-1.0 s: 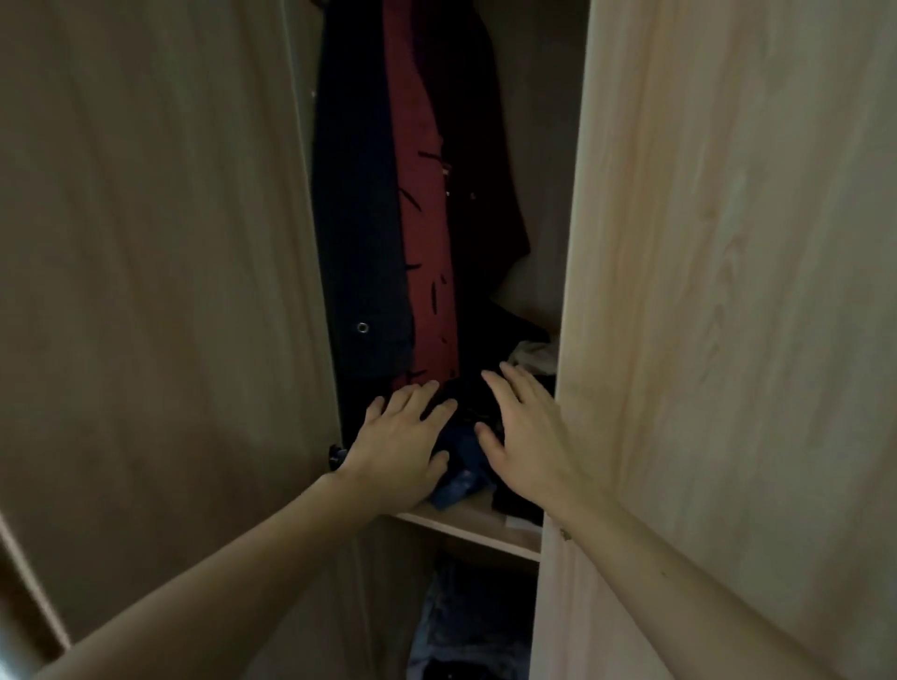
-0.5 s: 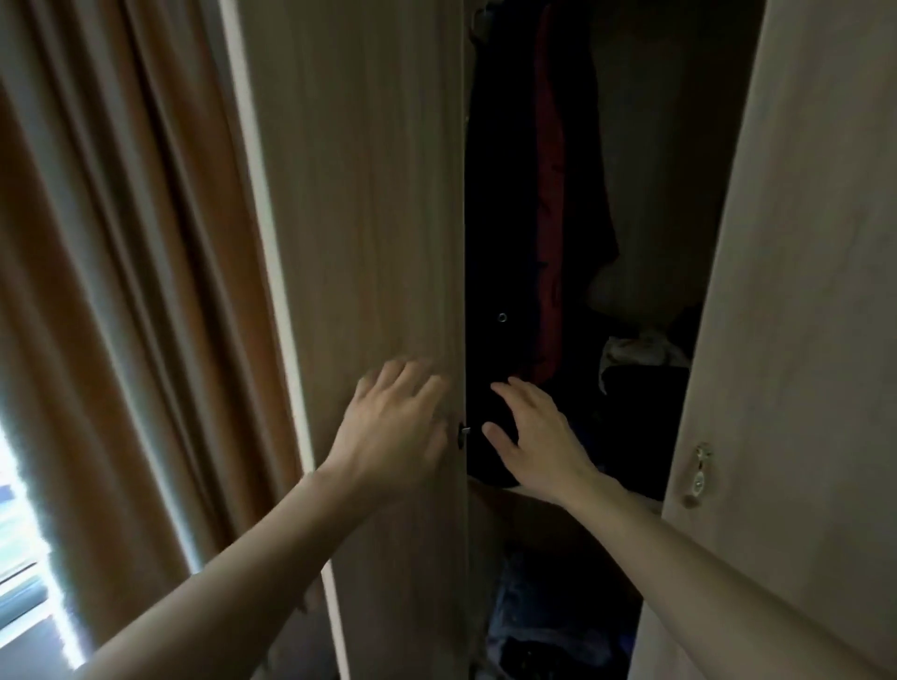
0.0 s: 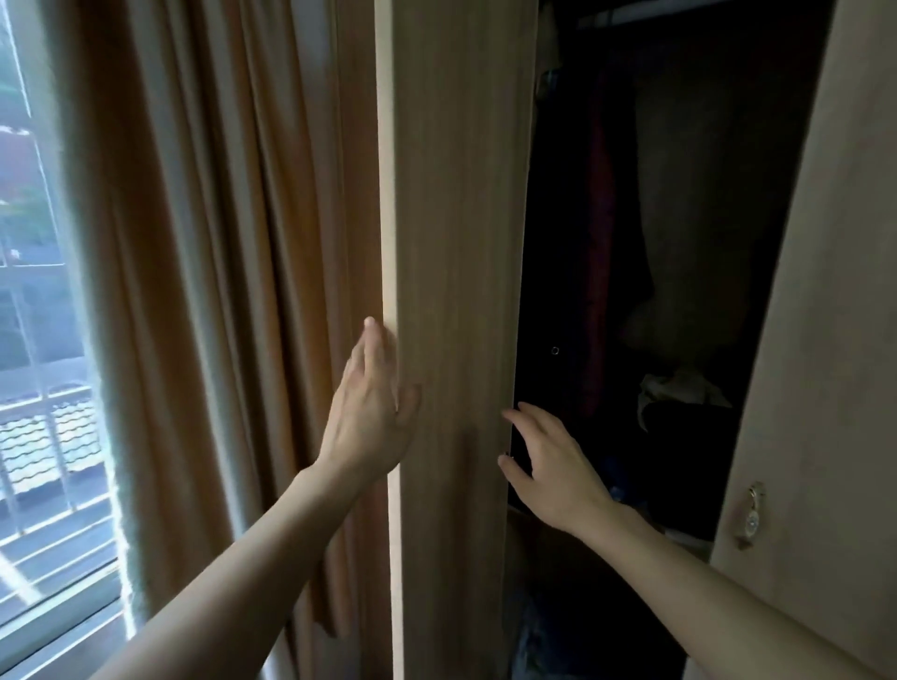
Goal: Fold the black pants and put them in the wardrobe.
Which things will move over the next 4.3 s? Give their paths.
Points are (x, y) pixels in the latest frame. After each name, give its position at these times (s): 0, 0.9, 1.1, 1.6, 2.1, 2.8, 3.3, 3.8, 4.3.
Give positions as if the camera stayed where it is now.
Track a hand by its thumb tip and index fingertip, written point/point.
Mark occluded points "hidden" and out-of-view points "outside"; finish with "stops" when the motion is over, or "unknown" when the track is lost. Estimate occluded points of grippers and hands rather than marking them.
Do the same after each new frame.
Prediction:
light wooden wardrobe door with brass handle: (451, 336) (501, 353) (507, 361) (559, 376) (591, 371) (597, 364) (593, 342) (581, 344) (579, 355)
left hand: (412, 382)/(370, 317) (510, 404)/(490, 328) (525, 401)/(514, 327) (628, 407)/(621, 337) (712, 406)/(714, 341) (697, 398)/(740, 349) (733, 422)/(743, 344) (696, 411)/(730, 349) (690, 408)/(725, 350)
right hand: (498, 452)/(506, 404) (475, 505)/(505, 408) (497, 510)/(520, 417) (609, 584)/(614, 468) (695, 589)/(704, 482) (724, 548)/(760, 466) (738, 513)/(760, 450) (730, 495)/(753, 445) (725, 494)/(756, 449)

